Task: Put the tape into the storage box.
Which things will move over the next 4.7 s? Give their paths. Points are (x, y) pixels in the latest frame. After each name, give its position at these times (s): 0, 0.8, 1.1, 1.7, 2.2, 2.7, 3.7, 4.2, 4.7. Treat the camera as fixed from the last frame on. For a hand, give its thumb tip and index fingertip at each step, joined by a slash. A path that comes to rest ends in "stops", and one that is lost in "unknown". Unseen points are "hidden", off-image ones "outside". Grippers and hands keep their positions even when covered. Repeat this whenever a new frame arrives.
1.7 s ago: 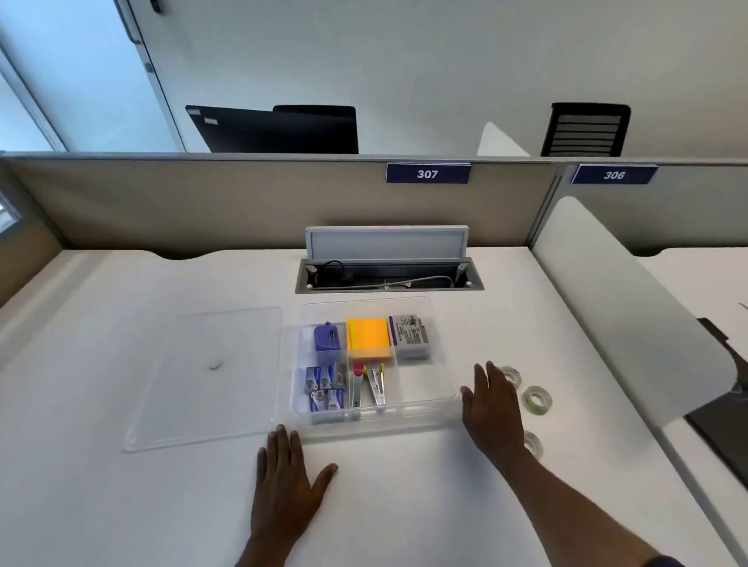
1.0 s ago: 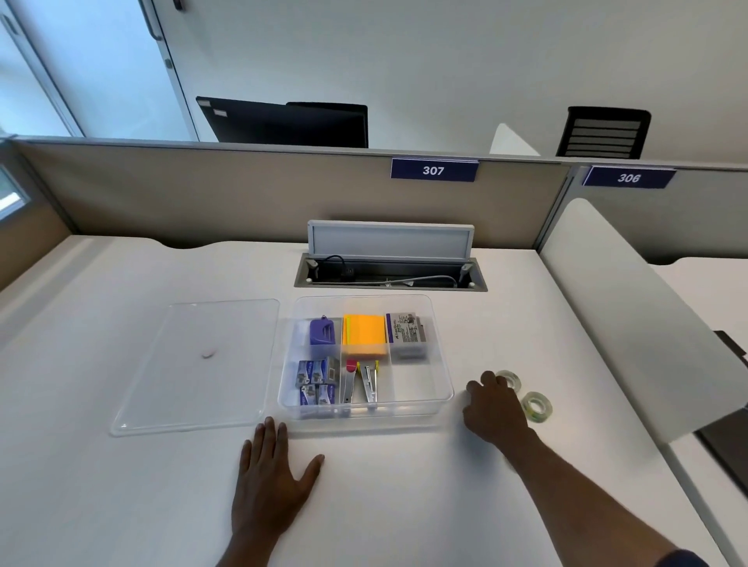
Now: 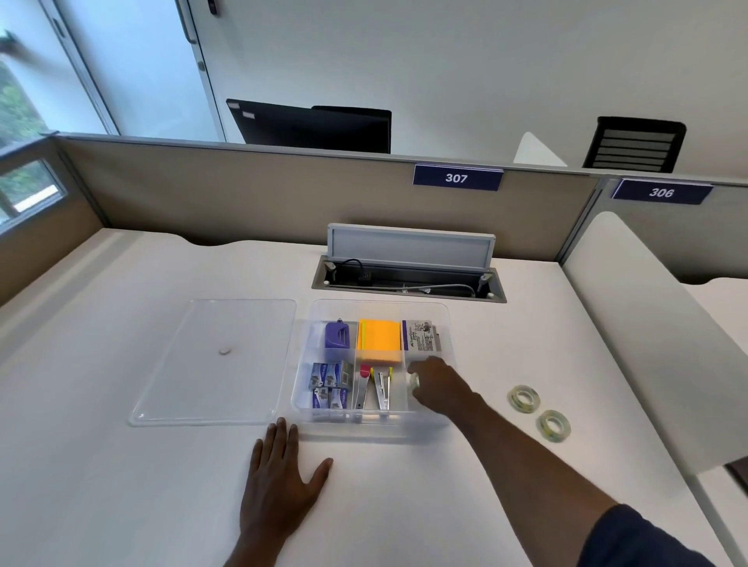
clear tape roll: (524, 399) hidden hidden (422, 363) (434, 382) stops
right hand: (417, 385)/(410, 370) (509, 386)/(518, 386) (513, 391)/(511, 385) (426, 373)/(418, 358) (448, 341)/(448, 333) (530, 422)/(542, 414) (440, 382)/(425, 362) (505, 410)/(528, 409) (506, 423)/(507, 416)

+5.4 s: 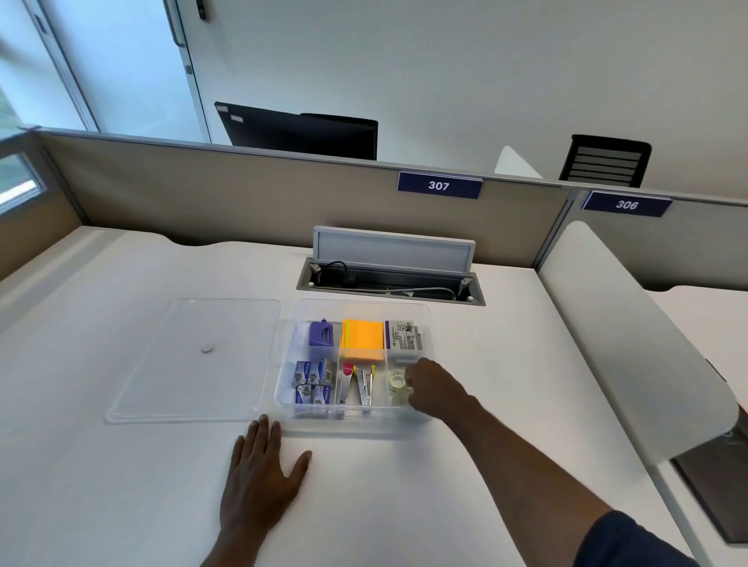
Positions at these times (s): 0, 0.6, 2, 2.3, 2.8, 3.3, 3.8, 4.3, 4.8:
right hand: (417, 390)/(412, 383) (410, 376)/(402, 368) (415, 373)/(413, 368) (413, 374)/(411, 369) (398, 372)/(401, 361) (393, 374)/(406, 361) (412, 362)/(413, 356) (405, 390)/(408, 382) (397, 390)/(404, 379)

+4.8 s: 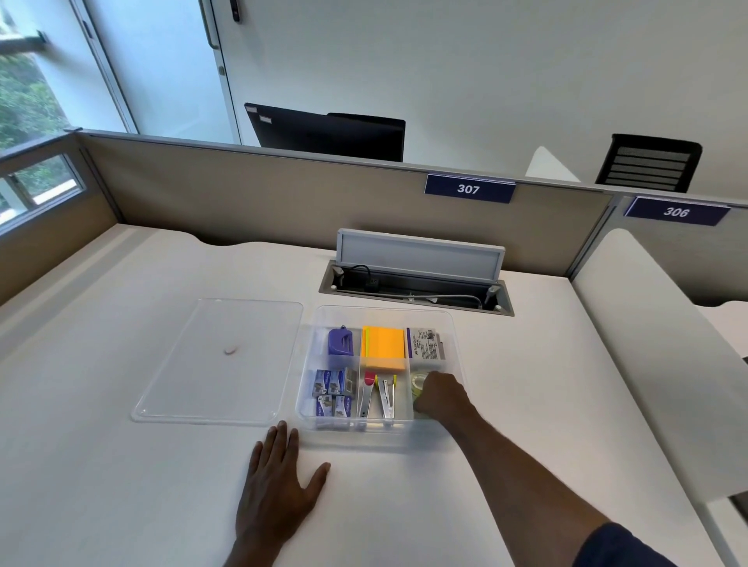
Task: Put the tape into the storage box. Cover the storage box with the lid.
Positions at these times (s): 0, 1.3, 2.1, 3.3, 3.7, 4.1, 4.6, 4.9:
clear plastic lid: (226, 358) (226, 358) (226, 358) (222, 321) (314, 243) (389, 255) (394, 313) (394, 345)
left hand: (325, 465)/(292, 434) (323, 463)/(292, 431) (207, 381)/(197, 365) (163, 302)/(159, 325) (246, 235)/(235, 242) (331, 242)/(318, 231) (365, 339)/(359, 300) (314, 321)/(296, 333)
right hand: (419, 404)/(427, 392) (435, 373)/(439, 373) (274, 347)/(273, 358) (290, 331)/(286, 328) (371, 282)/(361, 296) (486, 262)/(427, 280) (466, 337)/(461, 327) (467, 338)/(467, 332)

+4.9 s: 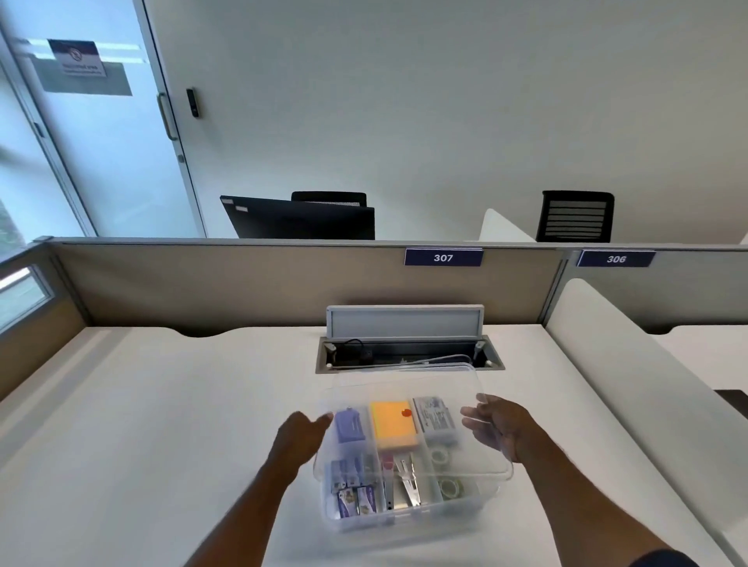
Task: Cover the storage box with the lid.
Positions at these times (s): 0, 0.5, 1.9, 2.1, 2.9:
clear plastic lid: (409, 422) (402, 439) (401, 445) (402, 447) (402, 454)
left hand: (330, 412)/(311, 427) (326, 449)/(321, 453) (327, 426)/(307, 432) (323, 397)/(312, 401) (328, 388)/(326, 387)
right hand: (478, 404)/(475, 398) (463, 408)/(470, 405) (474, 415)/(474, 430) (467, 386)/(470, 399) (457, 380)/(450, 384)

